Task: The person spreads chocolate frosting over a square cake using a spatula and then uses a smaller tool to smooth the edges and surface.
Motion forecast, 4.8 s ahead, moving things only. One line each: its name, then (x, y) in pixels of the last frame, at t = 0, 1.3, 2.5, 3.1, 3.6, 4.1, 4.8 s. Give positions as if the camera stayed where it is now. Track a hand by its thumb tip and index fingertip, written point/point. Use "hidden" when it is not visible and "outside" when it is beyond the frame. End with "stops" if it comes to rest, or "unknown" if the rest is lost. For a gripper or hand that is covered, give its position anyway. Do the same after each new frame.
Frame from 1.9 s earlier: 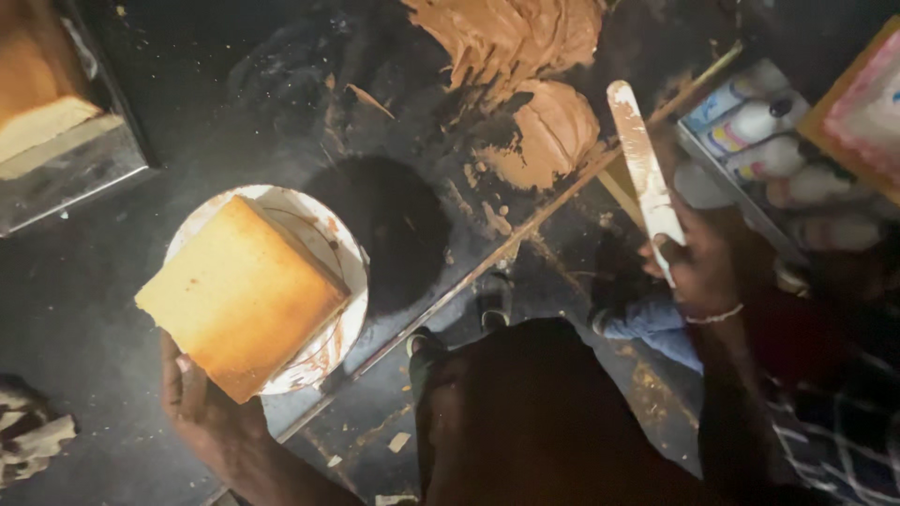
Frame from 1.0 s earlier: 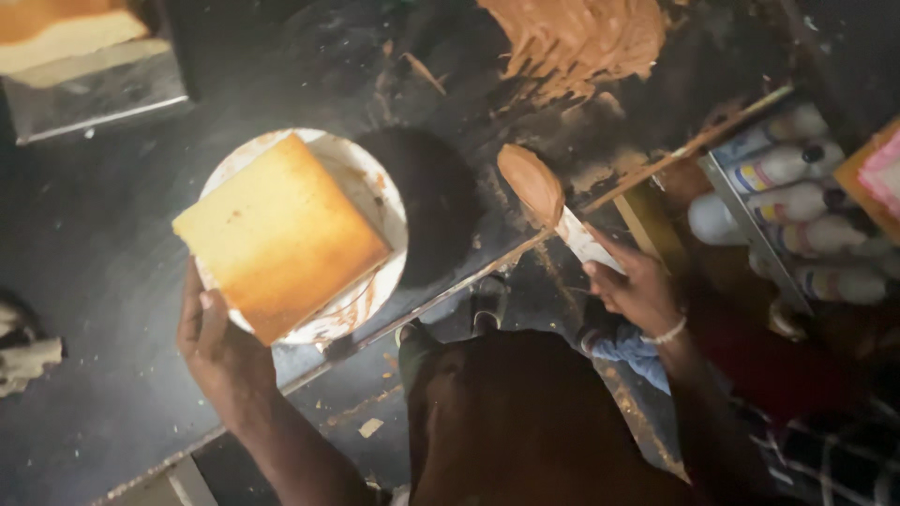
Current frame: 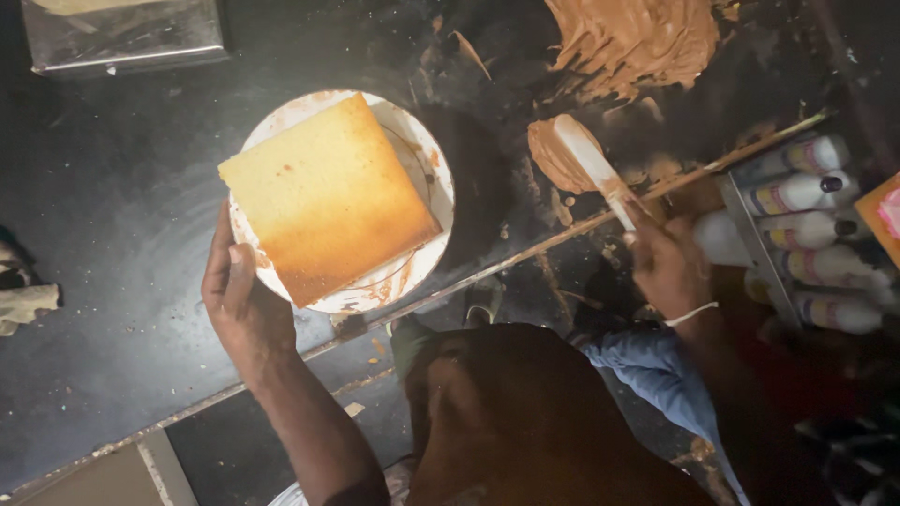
long metal icing spatula: (622, 205) (605, 214) (620, 221) (618, 215) (579, 267) (631, 218) (458, 183)
square sponge cake: (329, 198) (373, 212) (383, 214) (378, 209) (382, 216) (387, 197) (341, 189)
round white cake turntable: (342, 201) (366, 211) (373, 212) (375, 206) (377, 211) (375, 202) (334, 193)
left hand: (246, 243)/(234, 199) (277, 251)/(266, 206) (283, 255)/(273, 211) (285, 249)/(274, 205) (284, 249)/(274, 204) (298, 264)/(279, 224) (294, 275)/(272, 231)
right hand: (627, 239)/(626, 204) (607, 241)/(606, 209) (638, 256)/(634, 224) (616, 227)/(624, 198) (586, 284)/(584, 250) (630, 271)/(626, 220) (508, 218)/(482, 181)

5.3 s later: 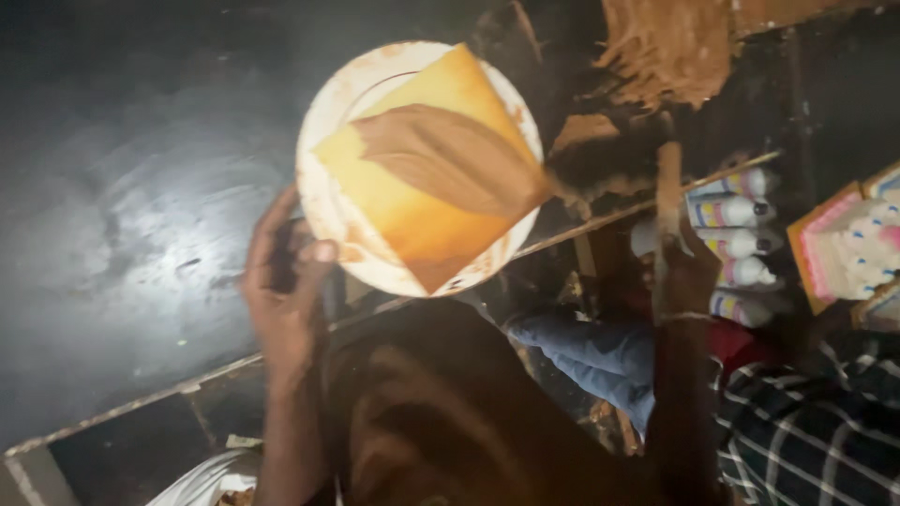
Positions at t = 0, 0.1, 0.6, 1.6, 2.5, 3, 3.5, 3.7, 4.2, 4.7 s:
long metal icing spatula: (668, 225) (667, 226) (582, 223) (627, 232) (682, 163) (633, 110) (663, 218) (684, 235) (666, 248) (627, 222)
square sponge cake: (430, 166) (433, 180) (418, 179) (417, 173) (402, 171) (431, 174) (427, 173) (420, 173) stops
left hand: (336, 247)/(297, 190) (334, 243)/(300, 188) (329, 246)/(299, 187) (336, 236)/(301, 175) (319, 243)/(283, 179) (331, 228)/(302, 163) stops
right hand: (667, 228)/(672, 209) (664, 233)/(669, 214) (589, 239)/(583, 237) (620, 245)/(634, 217) (670, 173)/(689, 146) (623, 132)/(639, 91) (655, 255)/(669, 229) (654, 262)/(679, 218) (651, 262)/(664, 234) (623, 244)/(629, 215)

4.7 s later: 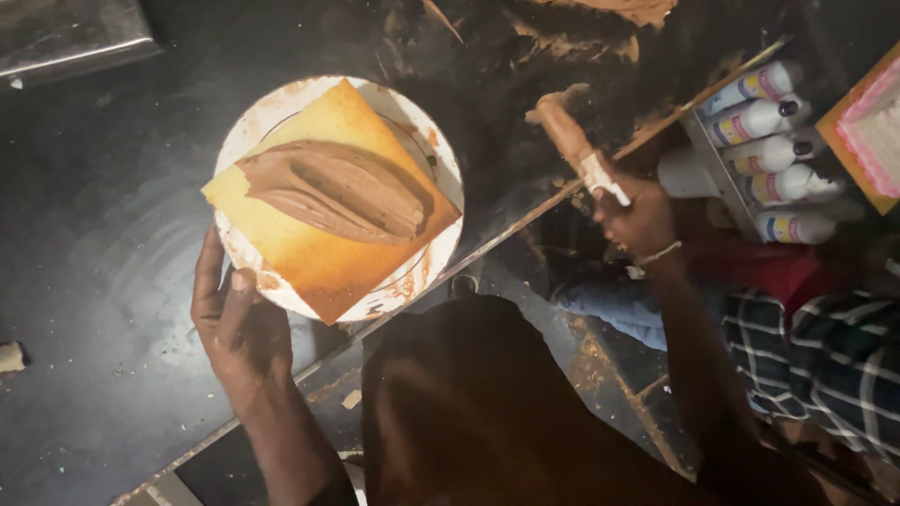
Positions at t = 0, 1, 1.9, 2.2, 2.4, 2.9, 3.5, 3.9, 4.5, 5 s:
long metal icing spatula: (595, 171) (446, 166) (471, 160) (451, 190) (451, 148) (475, 160) (472, 67) (491, 130) (506, 212) (501, 176)
square sponge cake: (332, 198) (354, 175) (333, 178) (329, 179) (321, 176) (318, 175) (320, 158) (347, 162) (368, 173) (368, 178)
round white cake turntable: (339, 200) (343, 187) (324, 190) (320, 190) (311, 189) (308, 188) (312, 176) (335, 180) (351, 189) (352, 194)
left hand: (250, 272)/(224, 219) (311, 283)/(279, 236) (307, 288)/(274, 237) (308, 289)/(274, 238) (312, 291)/(273, 242) (319, 296)/(275, 247) (364, 301)/(340, 250) (340, 291)/(340, 260) (369, 308)/(357, 266) (374, 314)/(356, 267)
right hand: (597, 195)/(596, 164) (520, 198)/(455, 176) (518, 188)/(443, 164) (507, 207)/(433, 187) (502, 194)/(450, 159) (515, 174)/(434, 178) (529, 123)/(487, 69) (545, 176)/(506, 147) (495, 224)/(498, 212) (548, 199)/(508, 181)

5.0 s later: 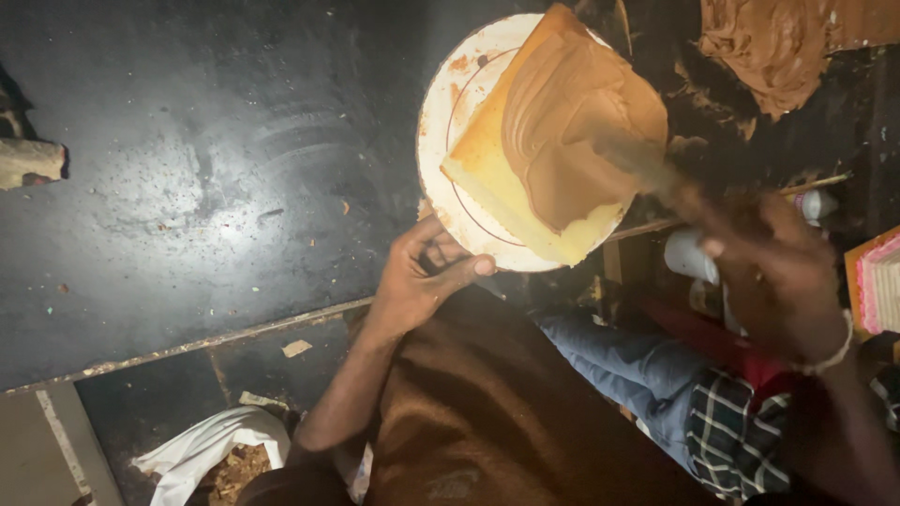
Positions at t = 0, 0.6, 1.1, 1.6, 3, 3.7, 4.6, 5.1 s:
long metal icing spatula: (682, 197) (642, 253) (704, 199) (627, 251) (660, 182) (636, 261) (632, 227) (635, 221)
square sponge cake: (557, 135) (563, 141) (574, 143) (565, 142) (568, 149) (543, 152) (533, 160) (536, 161)
round white cake turntable: (530, 142) (533, 146) (542, 151) (541, 148) (542, 156) (518, 160) stops
left hand: (488, 265)/(488, 212) (485, 264)/(487, 217) (534, 291)/(535, 252) (497, 271)/(503, 258) (508, 283)/(512, 263) (523, 307)/(527, 272) (497, 283)/(506, 283) (504, 287)/(516, 276)
right hand: (712, 237)/(695, 205) (659, 285)/(640, 255) (724, 256)/(721, 200) (640, 283)/(616, 259) (708, 246)/(679, 205) (662, 324)/(648, 272) (643, 280)/(644, 245) (652, 274)/(651, 234)

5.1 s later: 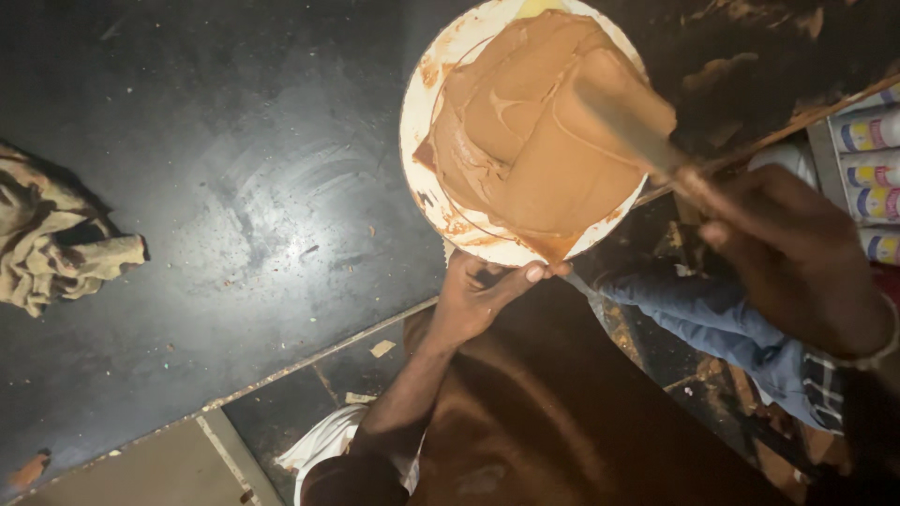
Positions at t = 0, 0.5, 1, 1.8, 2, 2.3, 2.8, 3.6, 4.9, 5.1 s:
long metal icing spatula: (672, 169) (675, 180) (689, 150) (628, 235) (649, 227) (656, 217) (677, 168) (727, 130) (658, 209) (617, 252)
square sponge cake: (546, 129) (559, 131) (561, 132) (557, 132) (558, 133) (550, 130) (542, 130) (551, 138) (560, 143) (560, 141)
left hand: (540, 270)/(551, 256) (509, 259)/(510, 253) (520, 264)/(519, 252) (514, 265)/(521, 259) (515, 269)/(525, 258) (520, 270)/(527, 262) (520, 272)/(528, 254) (522, 279)/(530, 259) (496, 267)/(496, 253) (502, 272)/(502, 255)
right hand: (706, 224)/(693, 179) (708, 233)/(686, 201) (698, 198)/(693, 189) (667, 274)/(645, 250) (668, 243)/(662, 252) (672, 258)/(665, 236) (677, 204)/(698, 230) (741, 207)/(723, 152) (693, 271)/(661, 226) (655, 286)/(634, 256)

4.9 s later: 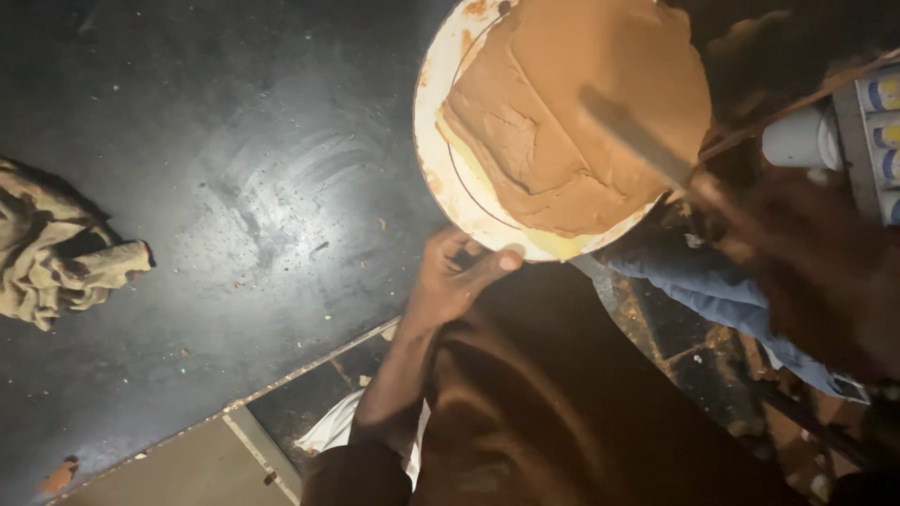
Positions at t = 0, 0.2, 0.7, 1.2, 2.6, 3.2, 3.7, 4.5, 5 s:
long metal icing spatula: (692, 183) (647, 235) (673, 247) (694, 174) (646, 242) (744, 159) (626, 241) (686, 195) (729, 153)
left hand: (515, 258)/(513, 242) (521, 261)/(520, 243) (525, 269)/(524, 245) (532, 278)/(529, 248) (533, 275)/(530, 237) (474, 253)/(470, 231) (519, 270)/(526, 248) (495, 265)/(501, 243) (425, 228)/(438, 208)
right hand: (736, 249)/(697, 202) (694, 270)/(666, 237) (688, 282)/(702, 264) (702, 226)/(713, 226) (701, 282)/(701, 263) (761, 250)/(736, 197) (661, 249)/(657, 248) (680, 258)/(671, 239) (701, 249)/(686, 217)

